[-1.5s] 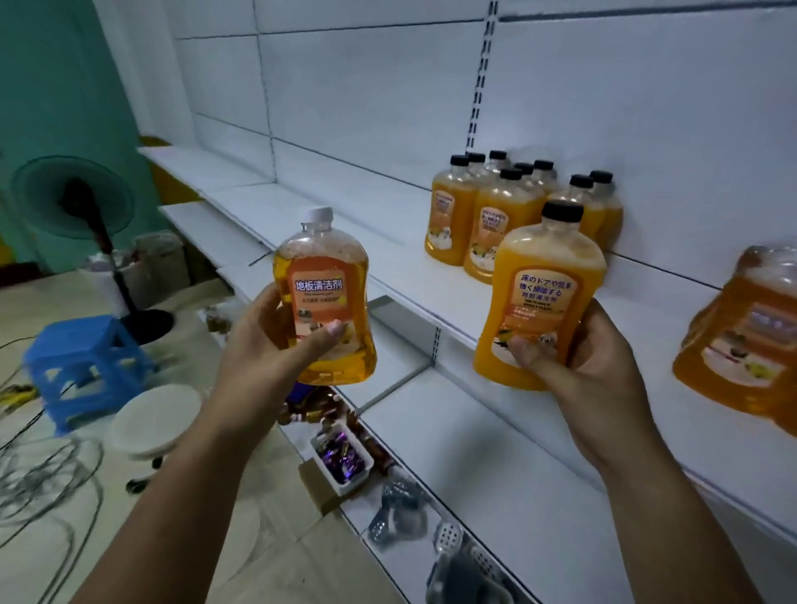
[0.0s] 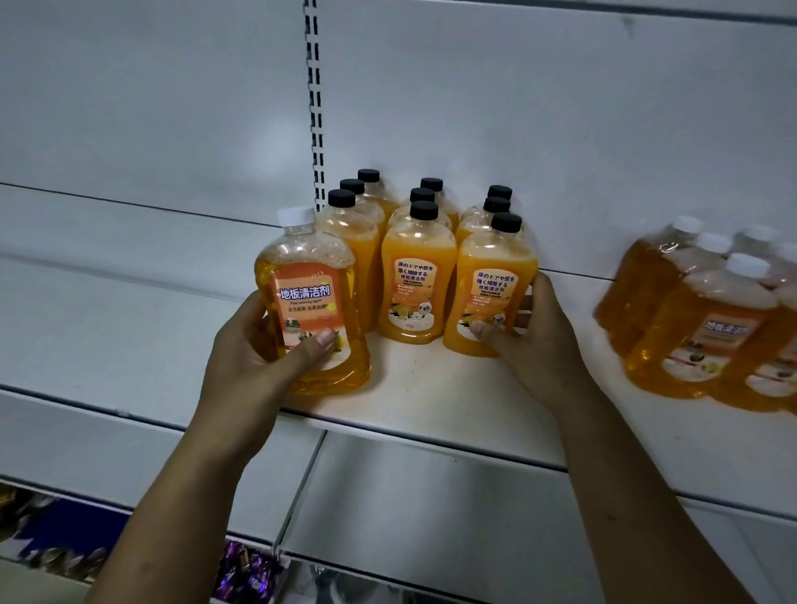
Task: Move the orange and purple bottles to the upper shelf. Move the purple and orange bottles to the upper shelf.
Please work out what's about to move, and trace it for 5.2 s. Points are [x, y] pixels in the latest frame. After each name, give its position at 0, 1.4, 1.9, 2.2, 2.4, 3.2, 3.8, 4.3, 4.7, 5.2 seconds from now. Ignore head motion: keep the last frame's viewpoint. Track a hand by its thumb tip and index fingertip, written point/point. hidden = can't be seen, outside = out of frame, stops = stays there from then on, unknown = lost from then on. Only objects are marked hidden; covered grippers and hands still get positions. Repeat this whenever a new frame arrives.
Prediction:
clear orange bottle with white cap: [311, 308] [683, 440] outside [791, 398] [765, 390] [737, 364] [736, 364] [732, 365] [782, 380] [782, 380]
left hand: [327, 333]/[309, 292] [709, 498]/[668, 405] outside/[785, 374] outside/[746, 355] outside/[727, 350] [774, 390]/[710, 327] [771, 397]/[702, 329] [771, 418]/[704, 332] outside/[735, 357] outside
right hand: [471, 318]/[506, 273] outside outside outside outside outside outside outside outside outside

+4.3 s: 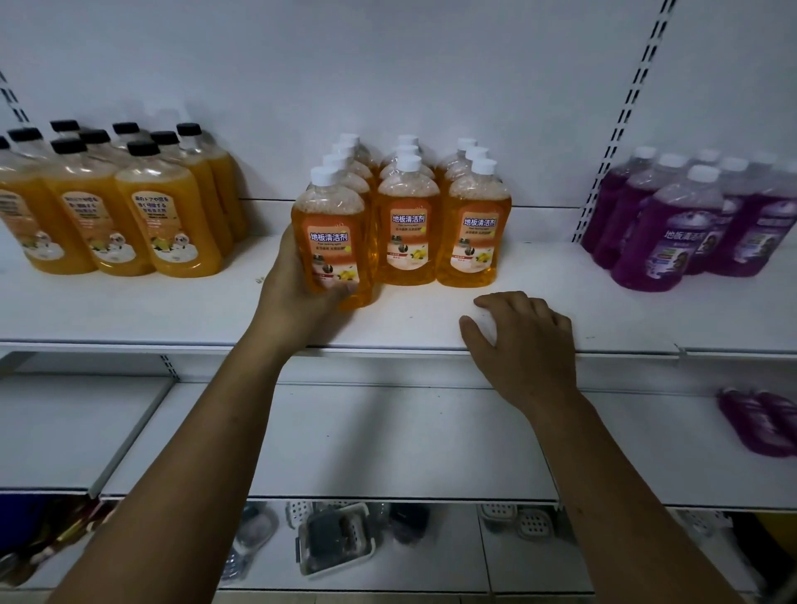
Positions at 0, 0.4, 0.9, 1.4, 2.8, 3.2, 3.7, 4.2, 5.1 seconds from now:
purple bottle with white cap: [752, 422] [752, 422] [752, 422] [752, 422] [752, 422] [752, 422] [755, 421] [774, 420] outside
left hand: [361, 278]/[321, 221] [346, 289]/[283, 228] [461, 395]/[448, 332] outside outside outside [788, 429]/[738, 420] outside/[765, 422] outside
right hand: [465, 319]/[478, 306] [463, 321]/[476, 303] [542, 397]/[557, 356] outside outside outside outside outside outside

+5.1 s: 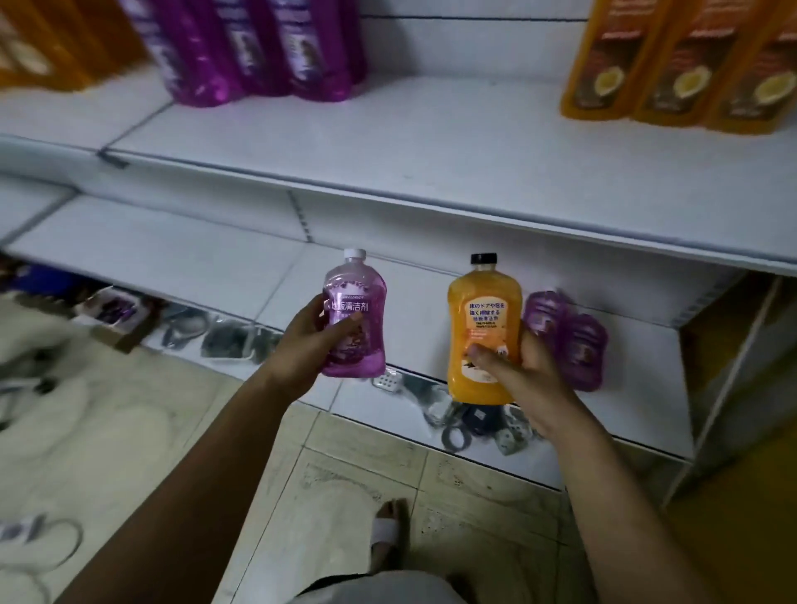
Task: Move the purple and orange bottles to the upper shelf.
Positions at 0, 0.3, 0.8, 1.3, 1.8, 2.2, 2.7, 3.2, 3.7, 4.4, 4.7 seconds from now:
purple bottle with white cap: [354, 318] [213, 333] outside outside outside outside [206, 5] [207, 23] [213, 26] [209, 26] outside
orange bottle with black cap: [484, 333] [338, 323] outside outside [201, 59] [242, 51] [241, 58] [244, 66] [233, 63] [233, 64] [197, 47]
left hand: [362, 320]/[357, 299] [216, 339]/[210, 313] outside outside outside outside [213, 1]/outside [212, 27]/outside [210, 28]/outside [217, 32]/outside outside
right hand: [467, 352]/[474, 323] [321, 352]/[334, 319] outside outside [165, 83]/[200, 47] [201, 69]/[244, 44] [200, 77]/[245, 54] [201, 84]/[249, 60] [190, 79]/[239, 56] [186, 83]/[238, 58] [149, 70]/[201, 37]

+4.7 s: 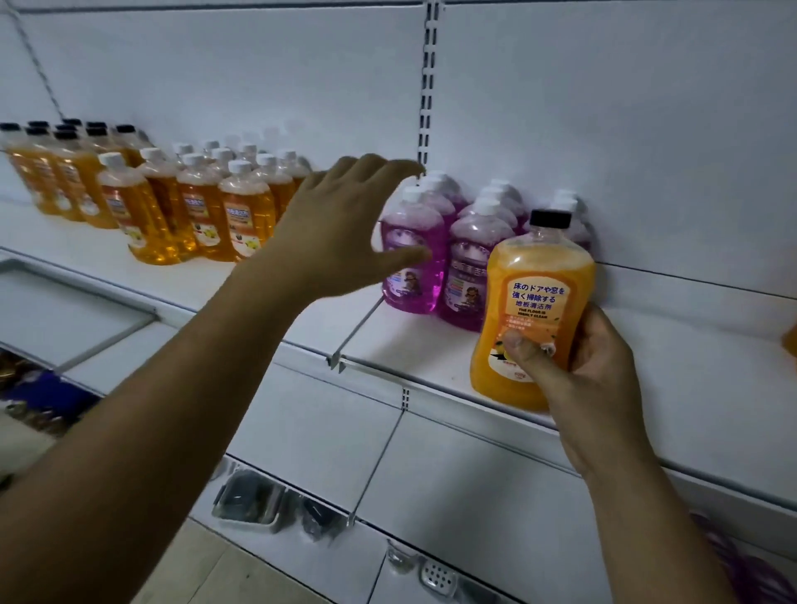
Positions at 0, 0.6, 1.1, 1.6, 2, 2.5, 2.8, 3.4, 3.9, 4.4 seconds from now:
orange bottle with black cap: [533, 315] [198, 317] outside outside outside outside [9, 176] stops
left hand: [431, 254]/[417, 164] [41, 387]/[11, 329] outside outside outside outside/[11, 218] outside/[14, 210] stops
right hand: [507, 341]/[529, 303] [156, 354]/[197, 309] outside outside outside outside/[3, 160] outside/[18, 167] outside/[22, 167] stops

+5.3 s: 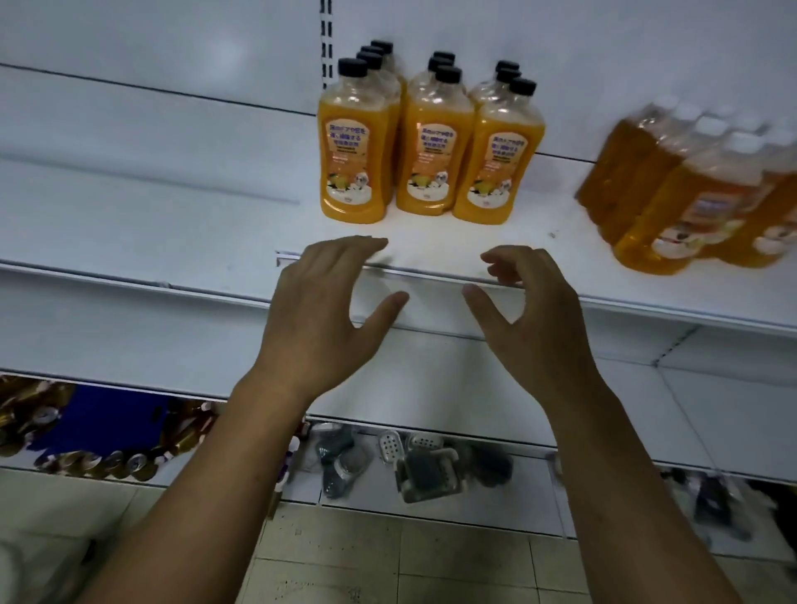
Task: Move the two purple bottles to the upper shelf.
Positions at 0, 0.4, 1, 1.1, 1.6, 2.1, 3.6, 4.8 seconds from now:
left hand: [401, 293]/[379, 242] [713, 409]/[680, 342] outside outside outside outside outside outside
right hand: [467, 287]/[482, 257] outside outside outside outside outside outside outside

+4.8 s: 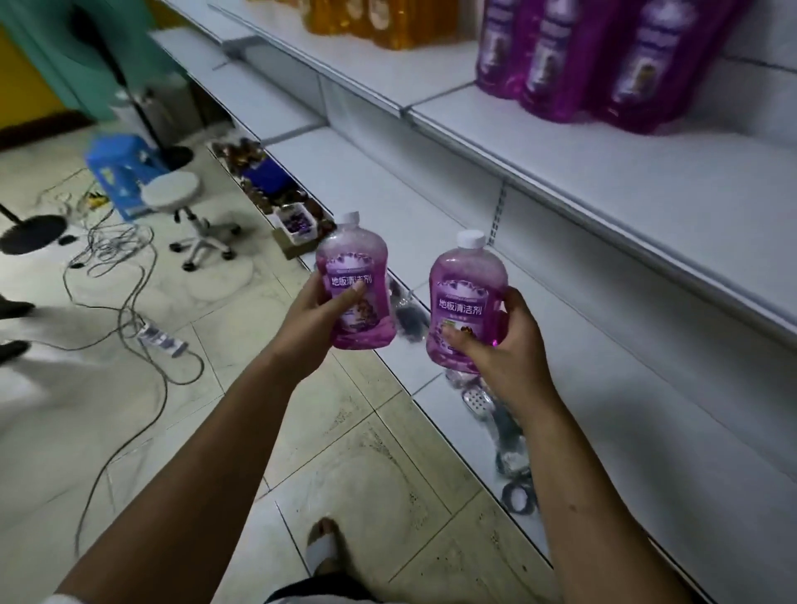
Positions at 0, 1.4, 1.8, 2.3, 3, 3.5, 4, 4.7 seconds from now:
purple bottle with white cap: [355, 284] [482, 11] [489, 34] [487, 36] [493, 46] stops
purple bottle with white cap: [467, 305] [638, 16] [633, 56] [647, 60] [643, 60] [635, 53] stops
left hand: [367, 290]/[361, 263] [474, 10]/outside [479, 32]/outside [478, 39]/outside [481, 68]/[500, 7] outside outside outside
right hand: [444, 332]/[474, 292] [590, 49]/[661, 2] [606, 77]/[698, 15] [617, 89]/[698, 34] [578, 98]/[674, 49] outside [595, 56]/outside outside

